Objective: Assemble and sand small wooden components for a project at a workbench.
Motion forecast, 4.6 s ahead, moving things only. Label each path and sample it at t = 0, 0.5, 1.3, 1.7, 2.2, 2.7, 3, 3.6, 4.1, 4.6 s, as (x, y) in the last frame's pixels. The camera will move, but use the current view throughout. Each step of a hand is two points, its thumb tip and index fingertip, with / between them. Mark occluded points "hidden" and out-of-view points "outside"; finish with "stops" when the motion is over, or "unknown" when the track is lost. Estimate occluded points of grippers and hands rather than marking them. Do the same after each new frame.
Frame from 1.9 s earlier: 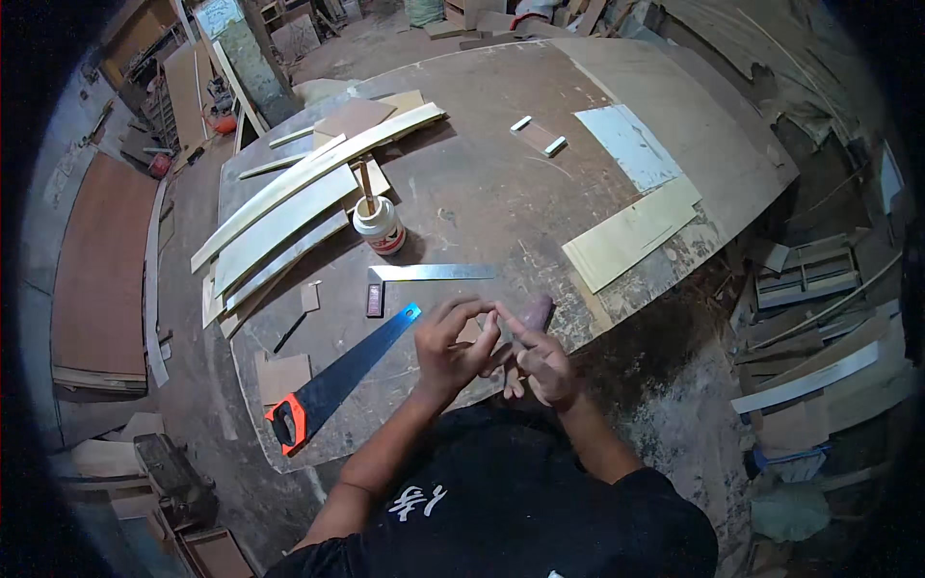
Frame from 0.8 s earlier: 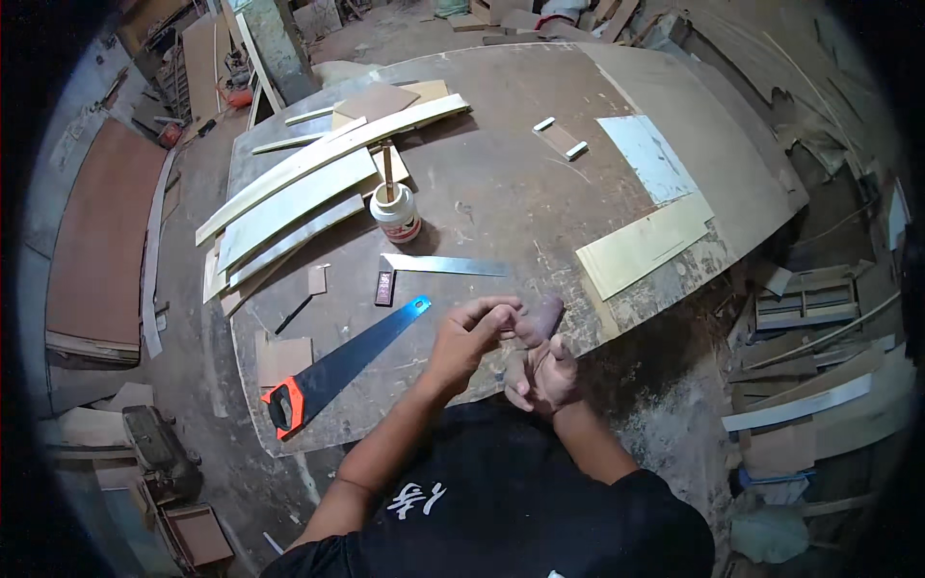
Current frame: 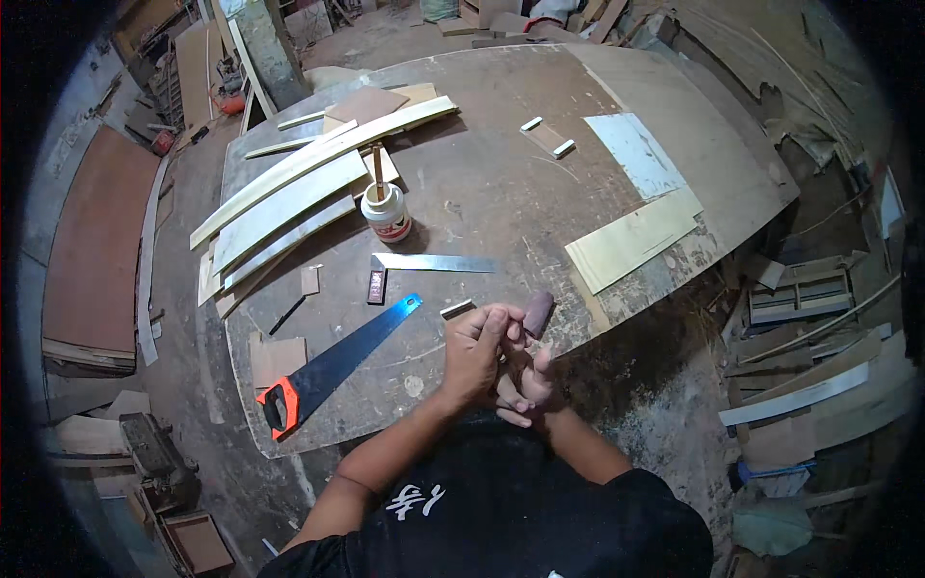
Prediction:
left hand: (503, 311)/(522, 315) (503, 318)/(531, 306) (519, 342)/(522, 316) (521, 351)/(528, 339) (530, 349)/(526, 341) (559, 355)/(553, 349) (565, 354)/(562, 355) (599, 371)/(600, 359) (610, 380)/(605, 379) (553, 362)/(549, 367)
right hand: (554, 345)/(503, 320) (564, 349)/(498, 323) (568, 360)/(515, 328) (535, 350)/(530, 343) (543, 350)/(544, 340) (577, 360)/(571, 352) (595, 362)/(587, 361) (610, 367)/(601, 365) (620, 376)/(612, 371) (611, 366)/(602, 366)

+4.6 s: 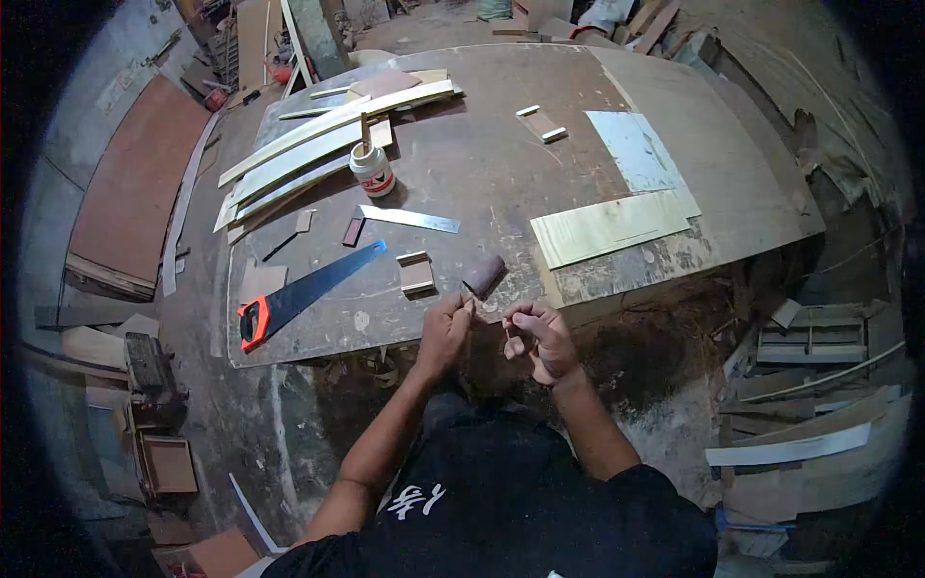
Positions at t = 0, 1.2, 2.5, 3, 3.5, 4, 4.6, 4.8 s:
small plywood piece with two pale wooden rails: (416, 275) (423, 285) (515, 204) (563, 127) (542, 122) stops
left hand: (467, 307)/(466, 314) (416, 316)/(396, 260) (439, 250)/(436, 225) (516, 218)/(492, 183) unknown
right hand: (517, 317)/(508, 316) (440, 283)/(462, 263) (506, 215)/(566, 187) (554, 137)/(591, 111) (526, 126)/(558, 102) stops

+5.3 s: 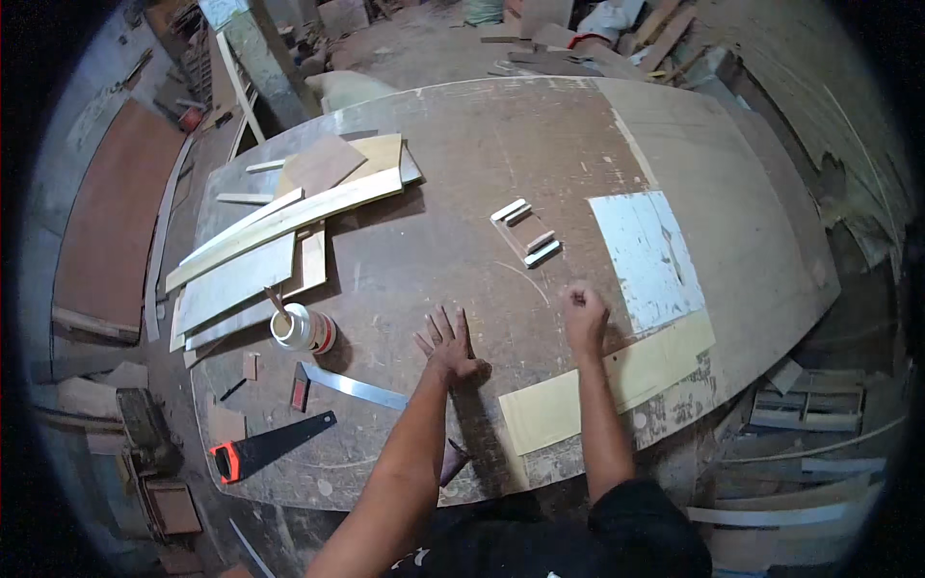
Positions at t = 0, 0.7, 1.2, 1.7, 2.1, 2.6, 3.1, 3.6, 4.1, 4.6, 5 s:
left hand: (483, 367)/(454, 311) (423, 417)/(431, 399) (370, 450)/(381, 444) (352, 477)/(359, 473) (382, 521)/(385, 518) (394, 545)/(402, 549) (371, 570)/(373, 565) (301, 571)/(304, 564) (260, 562)/(262, 555) (227, 534)/(229, 526) (198, 497)/(202, 493)
right hand: (561, 294)/(567, 295) (467, 447)/(472, 444) (379, 466)/(374, 449) (370, 489)/(365, 472) (399, 525)/(389, 515) (435, 548)/(435, 547) (394, 558)/(399, 558) (320, 566)/(320, 565) (277, 552)/(277, 553) (234, 529)/(237, 527) (201, 496)/(203, 492)

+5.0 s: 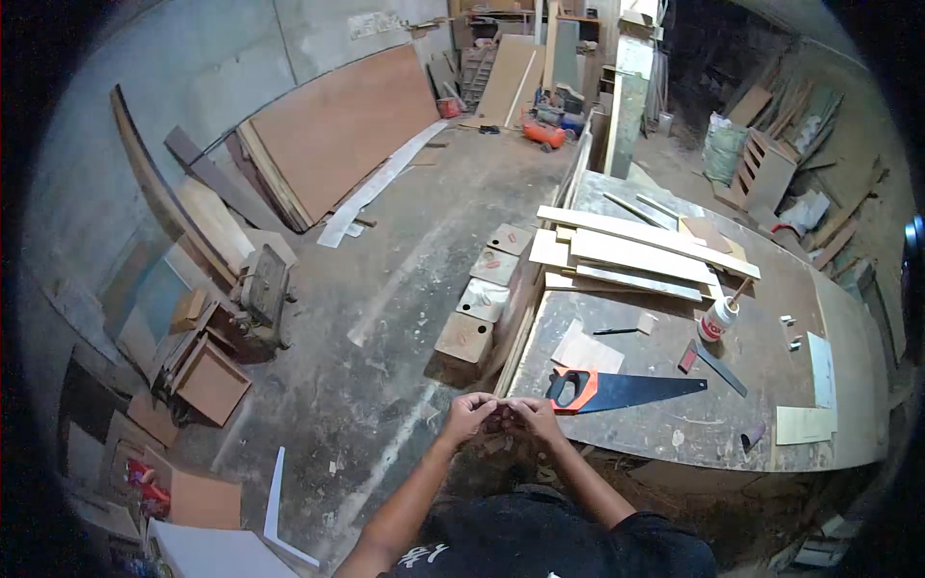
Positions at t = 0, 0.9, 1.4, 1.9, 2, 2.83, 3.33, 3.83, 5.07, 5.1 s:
hand saw with orange and black handle: (623, 392) (623, 392) (623, 392) (620, 396) (623, 404) (581, 384) stops
left hand: (495, 403)/(499, 403) (437, 338)/(434, 346) (479, 369)/(482, 367) (491, 390)/(492, 391) (496, 388)/(497, 388) (523, 403)/(526, 401) (450, 359)/(456, 365) (326, 298)/(327, 302) (424, 169)/(429, 176) (428, 162)/(433, 170)
right hand: (511, 403)/(504, 402) (478, 371)/(487, 358) (546, 404)/(565, 393) (546, 407)/(564, 402) (546, 413)/(561, 407) (548, 458)/(552, 459) (473, 374)/(476, 371) (365, 286)/(367, 287) (461, 167)/(469, 164) (464, 163)/(473, 159)

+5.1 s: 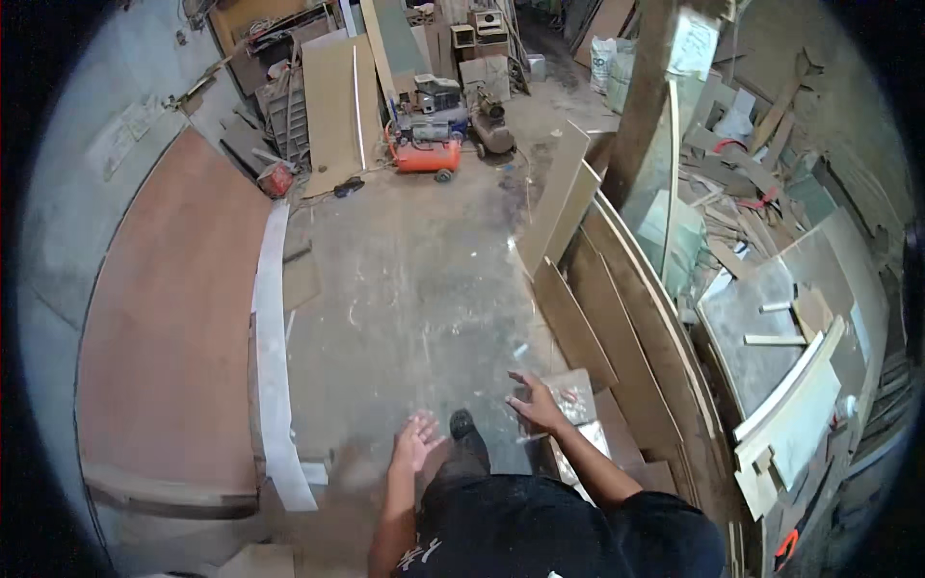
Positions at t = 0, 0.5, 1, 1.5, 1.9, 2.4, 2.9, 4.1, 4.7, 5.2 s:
left hand: (415, 422)/(422, 415) (459, 203)/(476, 208) (465, 146)/(471, 149) (500, 98)/(499, 104) (544, 84)/(543, 87) (556, 76)/(557, 78) (580, 60)/(582, 63) (550, 43)/(549, 44) stops
right hand: (508, 403)/(511, 378) (530, 255)/(550, 232) (500, 128)/(500, 124) (526, 100)/(527, 101) (564, 99)/(565, 100) (574, 72)/(575, 73) (590, 62)/(591, 63) (568, 36)/(569, 36) stops

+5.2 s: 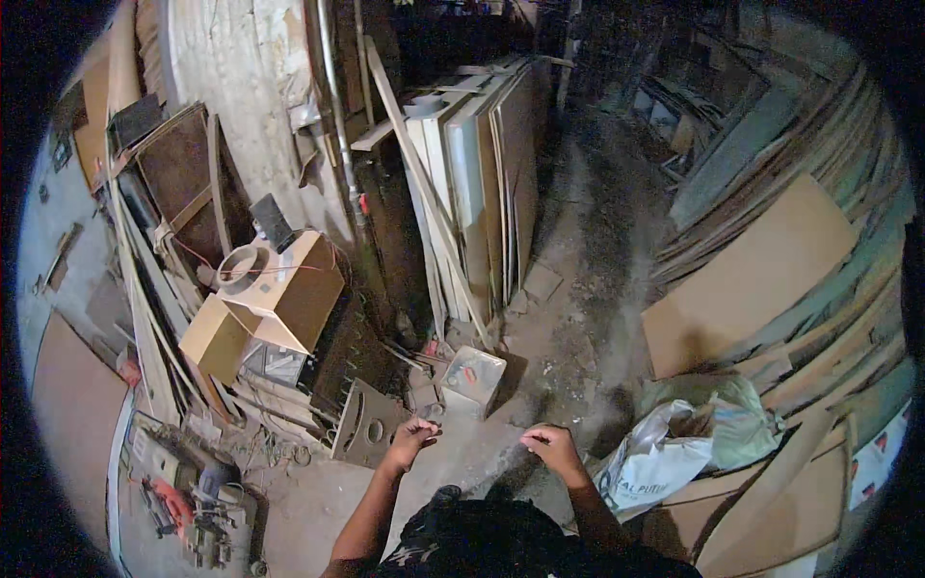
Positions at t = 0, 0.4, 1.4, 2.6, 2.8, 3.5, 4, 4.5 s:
left hand: (433, 429)/(431, 431) (415, 418)/(415, 420) (316, 436)/(321, 436) (270, 444)/(275, 447) (281, 441)/(284, 445) (297, 442)/(303, 456) (287, 501)/(293, 503) outside
right hand: (523, 442)/(526, 439) (525, 425)/(531, 427) (374, 415)/(371, 414) (299, 438)/(277, 446) (312, 439)/(289, 446) (385, 412)/(362, 397) (394, 392)/(390, 389) (329, 461)/(325, 460)

